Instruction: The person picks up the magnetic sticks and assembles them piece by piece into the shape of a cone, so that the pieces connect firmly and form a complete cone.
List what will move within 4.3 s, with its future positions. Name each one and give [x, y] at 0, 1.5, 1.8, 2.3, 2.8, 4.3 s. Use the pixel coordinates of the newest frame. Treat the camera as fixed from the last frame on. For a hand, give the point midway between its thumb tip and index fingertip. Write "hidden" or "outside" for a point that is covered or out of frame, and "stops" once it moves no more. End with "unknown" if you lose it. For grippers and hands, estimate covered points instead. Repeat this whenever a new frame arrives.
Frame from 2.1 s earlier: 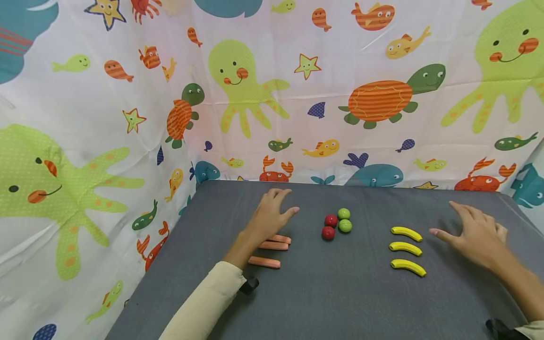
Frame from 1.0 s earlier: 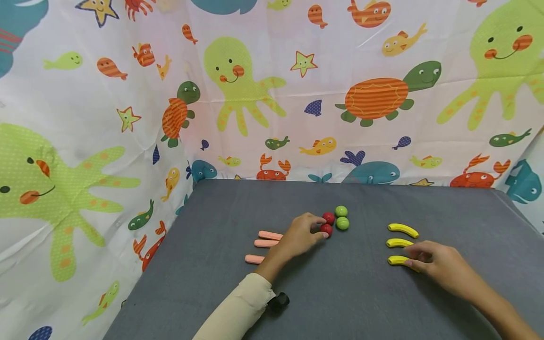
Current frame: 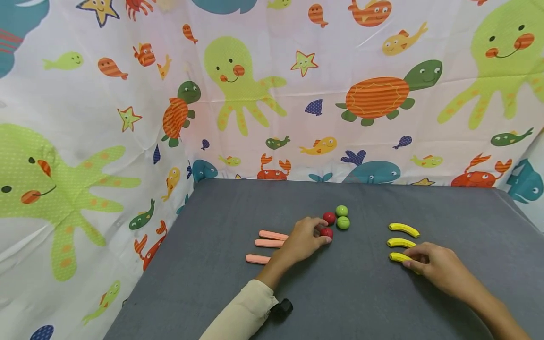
yellow curved magnetic stick: [405, 259] [379, 261] [378, 262] [375, 265] [375, 267] [359, 278]
red magnetic ball: [327, 233] [353, 249] [354, 251] [355, 254] stops
left hand: [331, 232] [356, 247] [358, 249] [358, 252] [354, 253] [349, 277]
right hand: [402, 259] [377, 259] [375, 262] [372, 264] [370, 264] [356, 253]

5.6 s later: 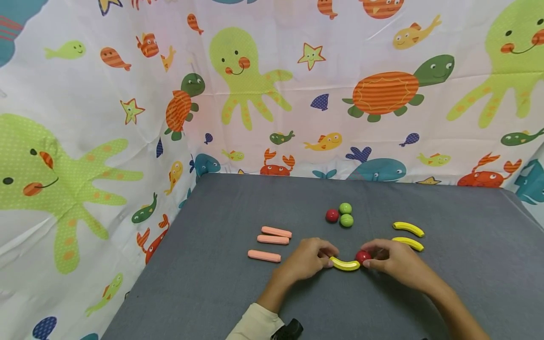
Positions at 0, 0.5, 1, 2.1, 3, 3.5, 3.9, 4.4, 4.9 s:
yellow curved magnetic stick: [344, 265] [338, 257] [334, 257] [335, 259] stops
yellow curved magnetic stick: [410, 242] [410, 242] [410, 242] [405, 241] [407, 248] [401, 247] [390, 251] [373, 253] [368, 257]
red magnetic ball: [363, 257] [357, 260] [352, 262] stops
left hand: [337, 258] [336, 249] [352, 255] [352, 259] stops
right hand: [361, 257] [357, 259] [358, 255] [402, 239] [401, 246] [397, 242] [387, 243] [371, 245] [367, 245]

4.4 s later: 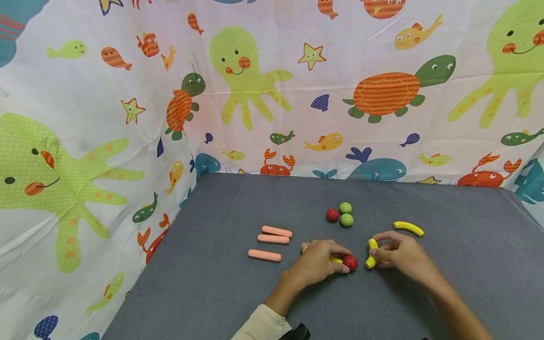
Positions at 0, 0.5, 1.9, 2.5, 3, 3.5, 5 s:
yellow curved magnetic stick: [335, 260] [335, 261] [341, 264] [352, 275] [362, 282] [369, 284] [371, 288]
yellow curved magnetic stick: [373, 253] [368, 256] [375, 254] [373, 248] [369, 247] [363, 246] [360, 248]
red magnetic ball: [350, 263] [350, 265] [361, 265] [370, 267] [373, 267] stops
left hand: [353, 260] [353, 262] [338, 256] [346, 272] [355, 282] [362, 287] [348, 250]
right hand: [371, 245] [367, 245] [372, 244] [371, 244] [369, 245] [363, 244] [358, 246]

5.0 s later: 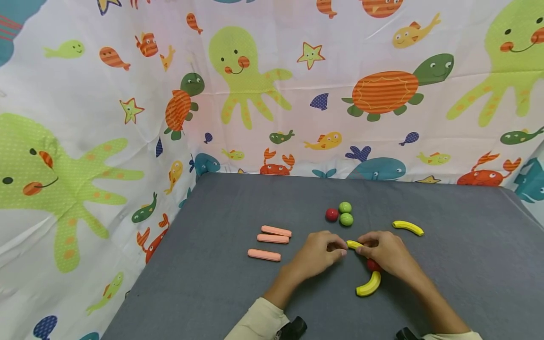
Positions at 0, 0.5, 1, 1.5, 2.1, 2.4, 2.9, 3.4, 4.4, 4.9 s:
red magnetic ball: [332, 214] [332, 214] [332, 214] [332, 214] [331, 219] [328, 220] [331, 229] [336, 233] [343, 240] [342, 241]
left hand: [348, 249] [334, 214] [334, 212] [337, 214] [337, 216] [334, 220] [336, 227] [342, 232] [347, 235] [354, 269]
right hand: [357, 246] [358, 247] [358, 247] [358, 247] [359, 248] [359, 247] [362, 247] [360, 246] [359, 245] [346, 237]

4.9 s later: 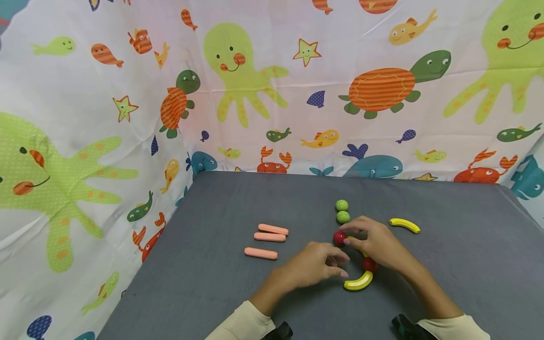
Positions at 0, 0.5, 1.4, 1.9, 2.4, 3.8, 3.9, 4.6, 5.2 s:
yellow curved magnetic stick: [360, 283] [360, 284] [331, 272] [324, 263] [320, 252] hidden hidden [319, 232] [319, 232]
yellow curved magnetic stick: [360, 248] [362, 254] [366, 265] [362, 272] [354, 271] [336, 266] [336, 266] hidden hidden
red magnetic ball: [369, 264] [369, 266] [350, 276] [341, 273] [332, 266] [314, 247] stops
red magnetic ball: [339, 239] [340, 237] [361, 244] [367, 250] [366, 256] [356, 262] stops
left hand: [350, 267] [356, 286] [328, 261] [327, 250] [324, 238] [336, 230] [342, 236] [359, 257] [358, 260]
right hand: [343, 235] [339, 236] [357, 242] [362, 248] [364, 254] [359, 248] [362, 243] [379, 218] [399, 216]

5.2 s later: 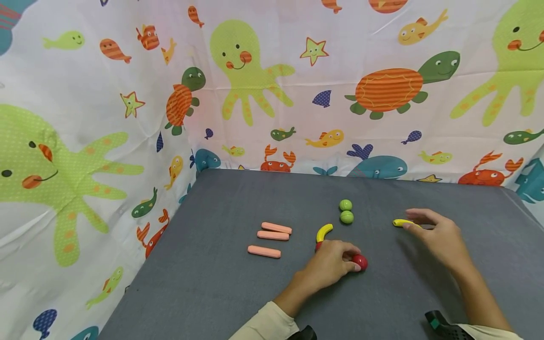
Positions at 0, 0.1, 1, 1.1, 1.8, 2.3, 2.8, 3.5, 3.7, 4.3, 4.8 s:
yellow curved magnetic stick: [407, 223] [407, 223] [408, 231] [407, 232] [409, 241] [403, 242] [387, 248] [375, 253] stops
left hand: [362, 260] [361, 261] [361, 262] [362, 262] [362, 262] [362, 262] [363, 262] [363, 262] [363, 263] [351, 242] [330, 233]
right hand: [403, 217] [406, 218] [407, 228] [408, 229] [403, 235] [398, 236] [386, 238] [373, 241] stops

